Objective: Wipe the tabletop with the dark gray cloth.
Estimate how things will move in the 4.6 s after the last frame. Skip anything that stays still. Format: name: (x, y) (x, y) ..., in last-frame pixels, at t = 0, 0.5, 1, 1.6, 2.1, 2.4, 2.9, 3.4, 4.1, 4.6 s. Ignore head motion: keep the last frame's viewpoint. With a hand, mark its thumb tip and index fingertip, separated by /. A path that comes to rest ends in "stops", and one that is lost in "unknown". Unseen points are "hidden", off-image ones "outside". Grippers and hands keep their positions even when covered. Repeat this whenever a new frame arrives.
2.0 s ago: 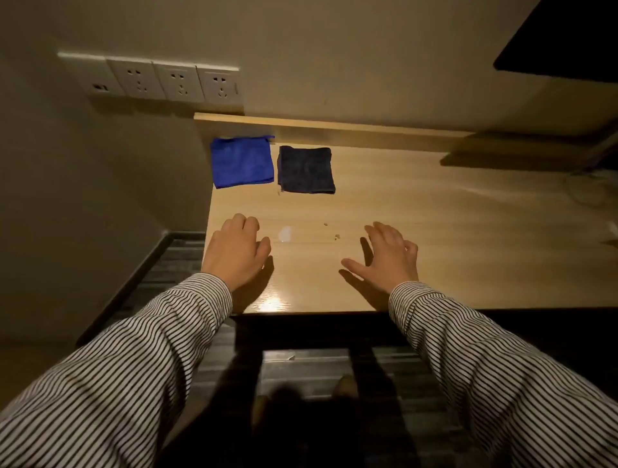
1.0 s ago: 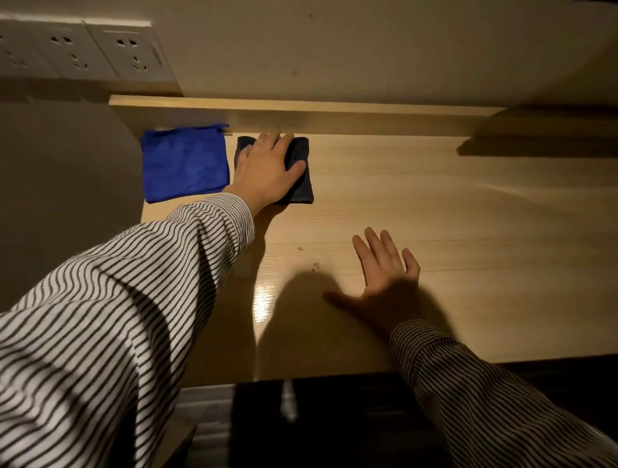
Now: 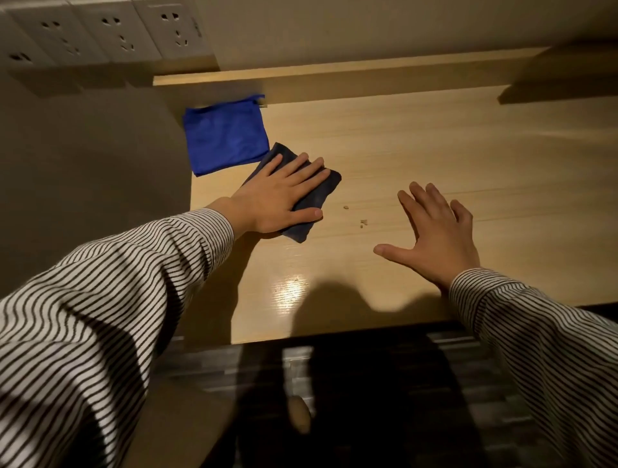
dark gray cloth: (292, 191) (247, 227) (246, 274) (279, 317) (358, 278) (341, 99) (319, 110) (315, 123) (314, 142) (329, 211)
left hand: (321, 210)/(326, 166) (288, 231)/(275, 188) (290, 266)/(267, 224) (305, 305)/(280, 270) (331, 241)/(357, 250) (350, 45)/(351, 85) (280, 209)/(261, 179) stops
right hand: (375, 243)/(404, 190) (375, 243)/(403, 191) (377, 246)/(406, 192) (380, 247)/(407, 191) (383, 244)/(408, 190) (384, 240)/(407, 186) (338, 134)/(341, 104) (304, 134)/(297, 107) (300, 160)/(286, 130) (314, 229)/(299, 196)

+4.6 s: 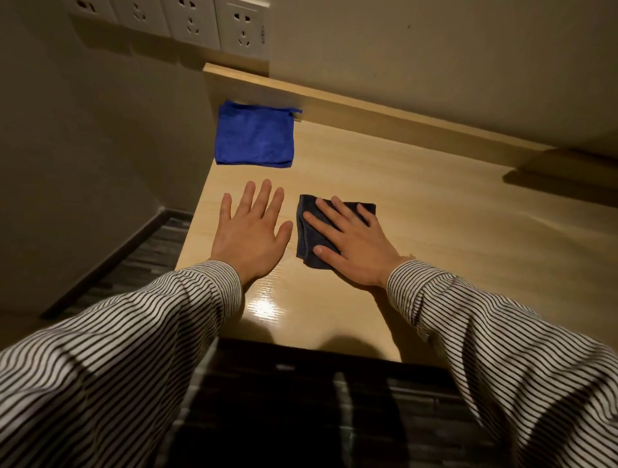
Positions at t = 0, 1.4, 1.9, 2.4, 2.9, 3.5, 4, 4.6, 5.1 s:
dark gray cloth: (335, 232) (394, 202) (372, 155) (379, 194) (370, 304) (412, 326) (418, 164) (420, 207) (423, 317)
left hand: (287, 217)/(277, 184) (316, 226)/(306, 193) (318, 226)/(309, 192) (320, 226)/(310, 193) (320, 227)/(309, 194) (346, 237)/(338, 206) (353, 236)/(340, 203) stops
right hand: (317, 245)/(310, 210) (405, 176)/(387, 179) (370, 155)/(358, 138) (366, 212)/(351, 185) (354, 327)/(335, 289) (414, 305)/(400, 298) (416, 151)/(405, 142) (408, 222)/(391, 196) (412, 325)/(387, 298)

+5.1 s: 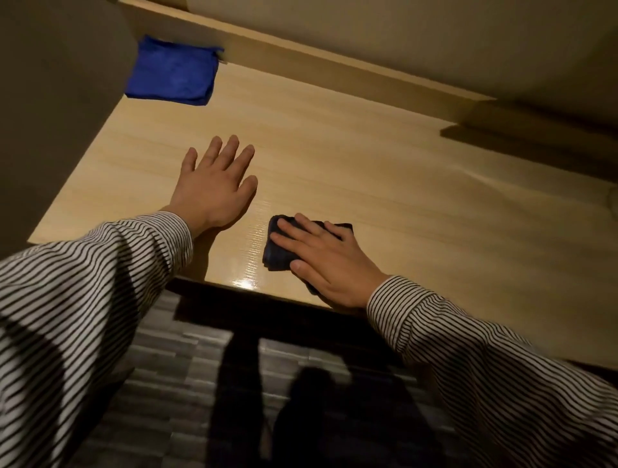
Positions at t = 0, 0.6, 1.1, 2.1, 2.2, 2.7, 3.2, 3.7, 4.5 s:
dark gray cloth: (305, 249) (315, 266) (377, 128) (372, 200) (369, 225) (357, 336) (425, 223) (423, 127) (433, 230)
left hand: (253, 174)/(248, 144) (292, 178)/(289, 149) (303, 185)/(294, 154) (305, 185)/(295, 154) (306, 185)/(295, 155) (304, 188)/(293, 157) (347, 192)/(338, 164) (356, 197)/(344, 166) (359, 199)/(346, 169)
right hand: (295, 258)/(276, 232) (329, 241)/(310, 245) (384, 111)/(375, 114) (365, 201)/(344, 187) (360, 228)/(339, 211) (345, 341)/(329, 324) (446, 198)/(424, 200) (429, 121)/(414, 109) (424, 244)/(405, 216)

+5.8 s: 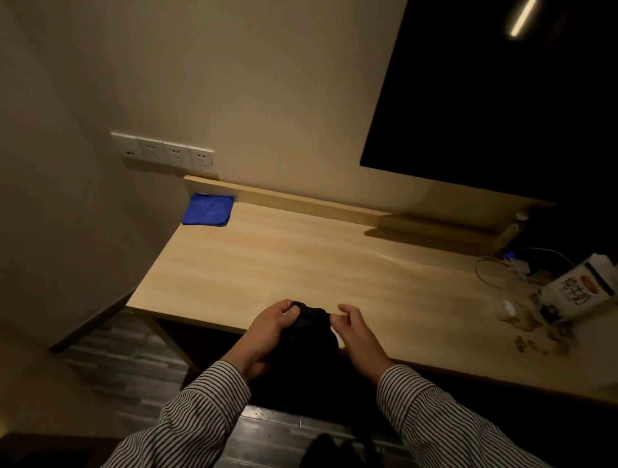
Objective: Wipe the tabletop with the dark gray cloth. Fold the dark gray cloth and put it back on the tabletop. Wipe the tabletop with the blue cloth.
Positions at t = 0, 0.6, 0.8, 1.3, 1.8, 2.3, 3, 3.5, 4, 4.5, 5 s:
dark gray cloth: (309, 335) (288, 294) (283, 271) (255, 232) (245, 219) (250, 219) stops
blue cloth: (209, 209) (209, 209) (209, 209) (209, 209) (209, 209) (209, 211) (206, 212) (190, 242) (166, 284) (176, 294) (216, 249)
left hand: (300, 308)/(306, 317) (254, 277)/(261, 281) (248, 249)/(256, 256) (233, 203)/(236, 211) (225, 201)/(223, 196) (219, 210)/(221, 200) (221, 216)/(222, 202) (206, 249)/(207, 229) (182, 288)/(184, 267) (181, 297)/(190, 280) (232, 256)/(232, 234)
right hand: (328, 313)/(328, 311) (310, 270)/(302, 275) (304, 242)/(295, 250) (275, 205)/(271, 216) (262, 219)/(267, 215) (266, 220)/(269, 213) (233, 278)/(257, 259) (230, 276)/(255, 258) (229, 275)/(255, 260) (246, 290)/(263, 269) (247, 290)/(263, 268)

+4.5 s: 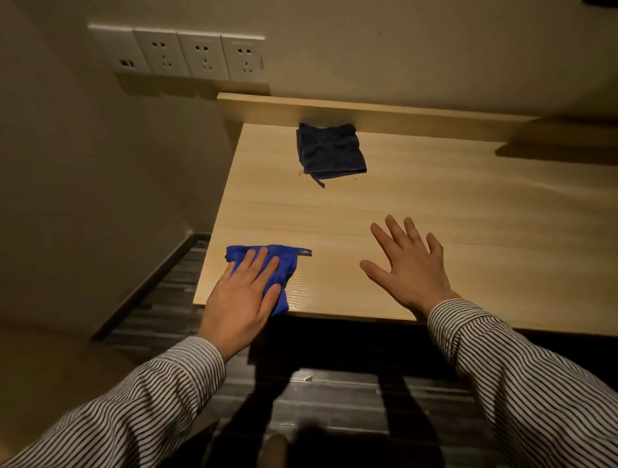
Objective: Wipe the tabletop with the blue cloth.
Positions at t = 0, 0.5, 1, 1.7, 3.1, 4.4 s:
blue cloth: (261, 276) (294, 201) (303, 218) (352, 281) (356, 203) (363, 305)
left hand: (276, 282)/(274, 252) (323, 208)/(310, 175) (338, 227)/(324, 192) (370, 273)/(351, 254) (300, 227)/(286, 199) (341, 227)/(332, 203)
right hand: (365, 259)/(377, 223) (364, 258)/(376, 222) (366, 259)/(378, 223) (407, 238)/(402, 216) (335, 224)/(335, 186) (362, 333)/(358, 308)

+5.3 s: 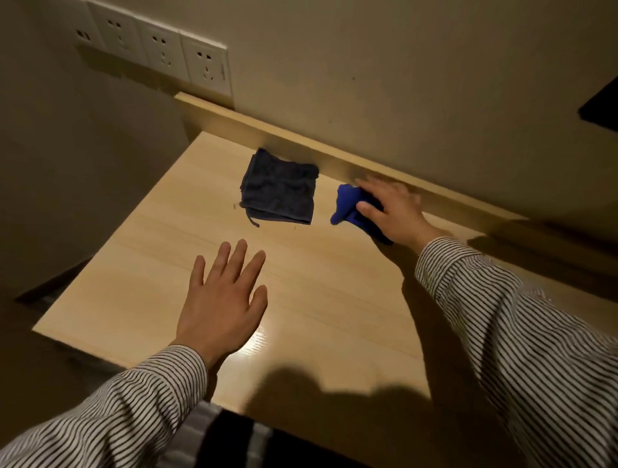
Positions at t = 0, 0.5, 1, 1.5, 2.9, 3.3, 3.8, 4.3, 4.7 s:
blue cloth: (361, 212) (358, 210) (351, 203) (351, 218) (369, 372) (404, 217) (407, 232) (398, 313) (384, 406)
left hand: (261, 283)/(258, 246) (263, 283)/(259, 247) (264, 284)/(259, 248) (264, 283)/(260, 246) (320, 308)/(313, 268) stops
right hand: (359, 203)/(356, 184) (346, 222)/(337, 200) (337, 220)/(326, 193) (333, 233)/(325, 206) (371, 359)/(354, 355) (402, 222)/(390, 211) (395, 247)/(382, 225) (383, 334)/(367, 303) (369, 441)/(352, 394)

